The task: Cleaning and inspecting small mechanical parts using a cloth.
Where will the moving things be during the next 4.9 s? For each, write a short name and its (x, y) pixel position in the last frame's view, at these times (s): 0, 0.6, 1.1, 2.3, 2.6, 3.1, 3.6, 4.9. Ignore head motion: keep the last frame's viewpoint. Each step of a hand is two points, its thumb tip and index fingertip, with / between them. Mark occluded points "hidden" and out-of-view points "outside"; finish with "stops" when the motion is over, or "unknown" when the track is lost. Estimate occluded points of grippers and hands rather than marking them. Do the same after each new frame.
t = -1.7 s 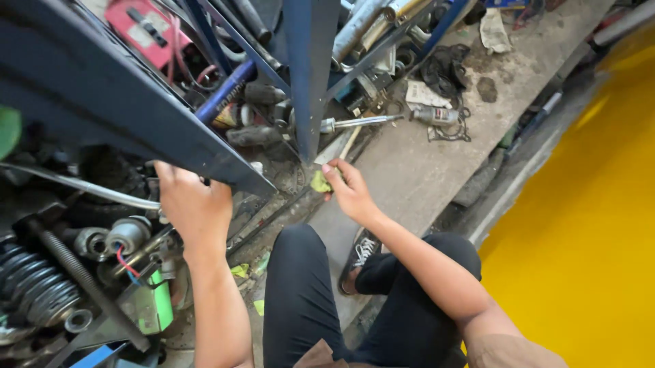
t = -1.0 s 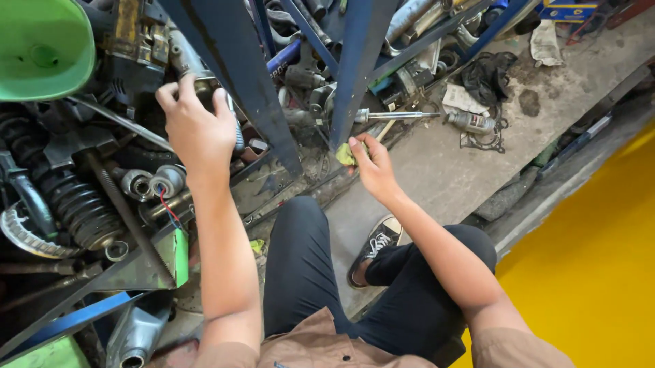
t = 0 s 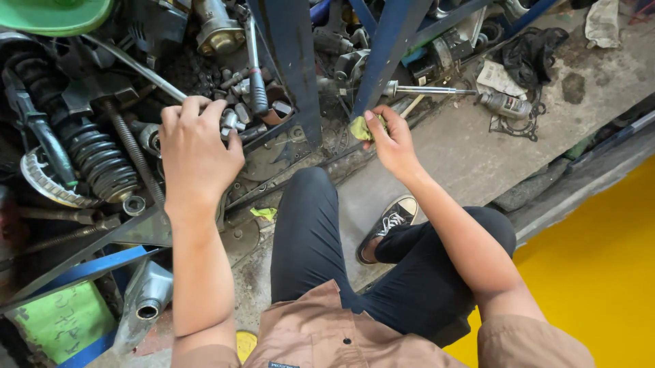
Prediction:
yellow-green cloth: (360, 128) (359, 127) (359, 126) (360, 124) (359, 125) (362, 126) (356, 157) (362, 178)
silver hex nut: (243, 112) hidden hidden hidden (271, 72) (308, 125) (337, 143) (351, 159)
left hand: (233, 134)/(223, 105) (273, 116)/(249, 73) (292, 100)/(262, 79) (286, 91)/(261, 80) (291, 82)/(276, 87) (310, 137)/(299, 124) (331, 151)/(331, 144) (353, 169)/(349, 151)
right hand: (367, 114)/(364, 123) (365, 113)/(361, 121) (365, 113)/(361, 120) (366, 112)/(362, 119) (364, 111)/(359, 121) (372, 133)/(374, 101) (343, 166)/(354, 152) (360, 153)/(347, 165)

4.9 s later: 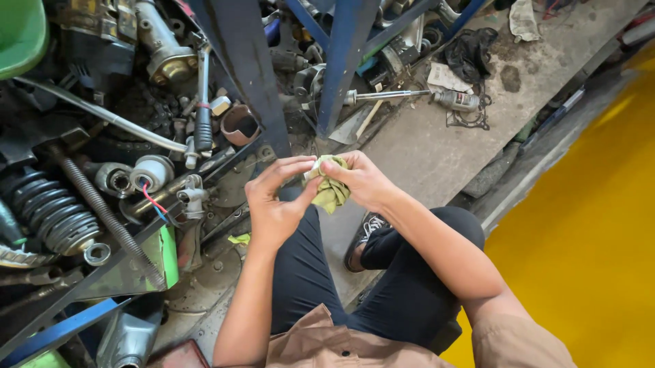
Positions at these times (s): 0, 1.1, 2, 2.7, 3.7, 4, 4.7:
yellow-green cloth: (331, 187) (342, 201) (325, 188) (327, 169) (324, 164) (325, 152) (294, 189)
silver hex nut: (312, 171) hidden (319, 176) (228, 76) hidden hidden (211, 79)
silver hex nut: (220, 105) (220, 105) (220, 105) hidden (217, 95) (196, 77) (295, 175)
left hand: (317, 179)/(310, 163) (344, 213)/(347, 194) (325, 183)/(314, 171) (237, 76)/(227, 69) (229, 102)/(214, 91) (206, 83)/(189, 72) (266, 164)/(299, 173)
right hand: (326, 163)/(314, 176) (341, 204)/(345, 195) (324, 154)/(309, 180) (322, 148)/(329, 170) (327, 140)/(324, 163) (337, 136)/(319, 147) (310, 202)/(291, 188)

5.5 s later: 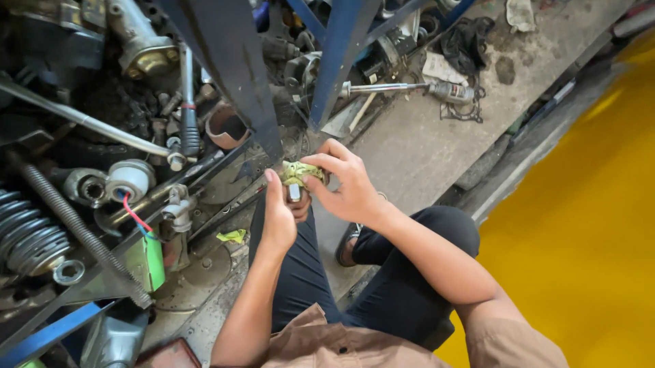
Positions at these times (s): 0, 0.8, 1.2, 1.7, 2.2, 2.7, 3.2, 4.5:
yellow-green cloth: (301, 173) (299, 200) (284, 201) (296, 166) (285, 194) (298, 198) (302, 165) (323, 172)
silver hex nut: (295, 192) (283, 187) (277, 184) (276, 183) (282, 181) (288, 179) (295, 178) (280, 177)
left hand: (267, 173)/(300, 195) (271, 180)/(294, 185) (251, 177)/(282, 179) (275, 178)/(285, 181) (305, 202)/(298, 207) (299, 217)/(305, 216) (302, 188)/(296, 169) (288, 183)/(274, 166)
right hand: (307, 179)/(303, 163) (301, 204)/(291, 184) (294, 210)/(282, 197) (303, 167)/(297, 153) (299, 186)/(283, 179) (291, 197)/(300, 189) (310, 148)/(303, 168) (320, 147)/(309, 169)

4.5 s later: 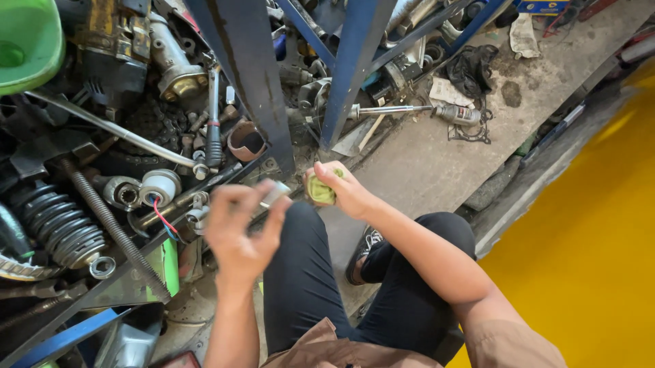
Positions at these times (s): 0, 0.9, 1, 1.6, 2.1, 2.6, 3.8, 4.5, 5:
yellow-green cloth: (321, 188) (313, 182) (313, 181) (301, 163) (289, 191) (307, 211) (334, 203) (330, 200) (318, 214)
silver hex nut: (274, 194) hidden hidden hidden hidden hidden hidden (217, 127) (217, 127)
rusty metal pipe sleeve: (246, 141) (246, 141) (226, 145) (240, 162) (278, 206) (287, 205) (302, 207) hidden hidden
left hand: (284, 200)/(269, 184) (232, 134)/(220, 123) (240, 150)/(225, 139) (247, 188)/(237, 183) (260, 195)/(276, 191) (270, 197)/(282, 203) (287, 198)/(312, 201) (298, 192)/(319, 201) (301, 198)/(316, 197)
right hand: (318, 164)/(309, 186) (293, 183)/(303, 194) (293, 184)/(303, 194) (320, 167)/(300, 163) (286, 227)/(283, 182) (288, 227)/(289, 182) (306, 198)/(302, 196) (306, 185)/(291, 170) (297, 203)/(280, 183)

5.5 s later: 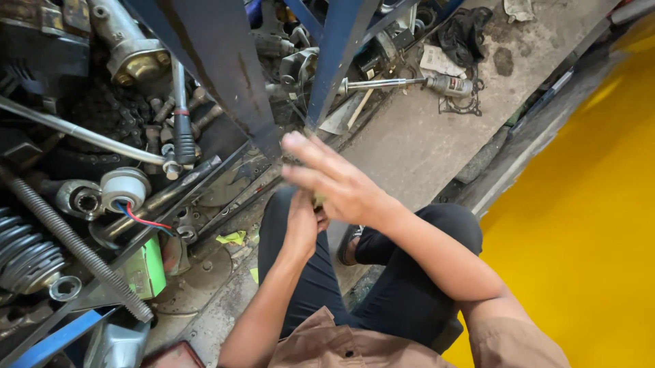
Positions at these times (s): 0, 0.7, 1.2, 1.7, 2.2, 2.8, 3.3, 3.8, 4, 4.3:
yellow-green cloth: (318, 198) (304, 184) (307, 181) (299, 178) (330, 189) (342, 190) (321, 152) stops
rusty metal pipe sleeve: hidden (296, 182) (300, 185) (290, 177) (298, 179) (305, 184) (206, 109) (236, 105) stops
left hand: (305, 191)/(322, 188) (287, 181)/(305, 180) (292, 182)/(307, 174) (281, 174)/(295, 166) (326, 201)/(291, 157) (329, 209)/(301, 161) (250, 122)/(185, 95) (261, 114)/(217, 78) (261, 116)/(219, 82) (261, 121)/(224, 84)
right hand: (311, 195)/(284, 174) (315, 196)/(300, 179) (319, 191)/(310, 184) (314, 186)/(310, 179) (324, 196)/(312, 186) (324, 194)/(323, 189) (334, 148)/(334, 136) stops

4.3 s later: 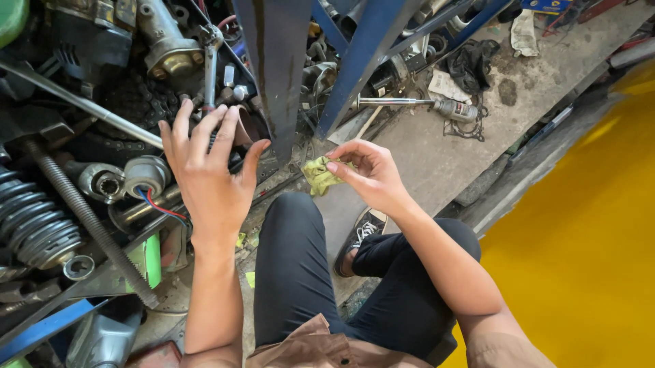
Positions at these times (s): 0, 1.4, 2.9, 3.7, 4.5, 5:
yellow-green cloth: (321, 175) (320, 174) (319, 171) (318, 174) (312, 175) (308, 177)
dark steel bolt: (186, 129) (186, 129) (186, 129) (186, 129) (201, 104) hidden
left hand: (266, 142)/(233, 108) (255, 143)/(256, 119) (259, 148)/(228, 142) (200, 129)/(189, 121) (202, 119)/(191, 114) (207, 105)/(194, 108)
right hand: (332, 167)/(332, 157) (330, 168)/(330, 159) (329, 165)/(329, 156) (328, 168)/(327, 159) (322, 169)/(322, 161) (318, 170)/(317, 162)

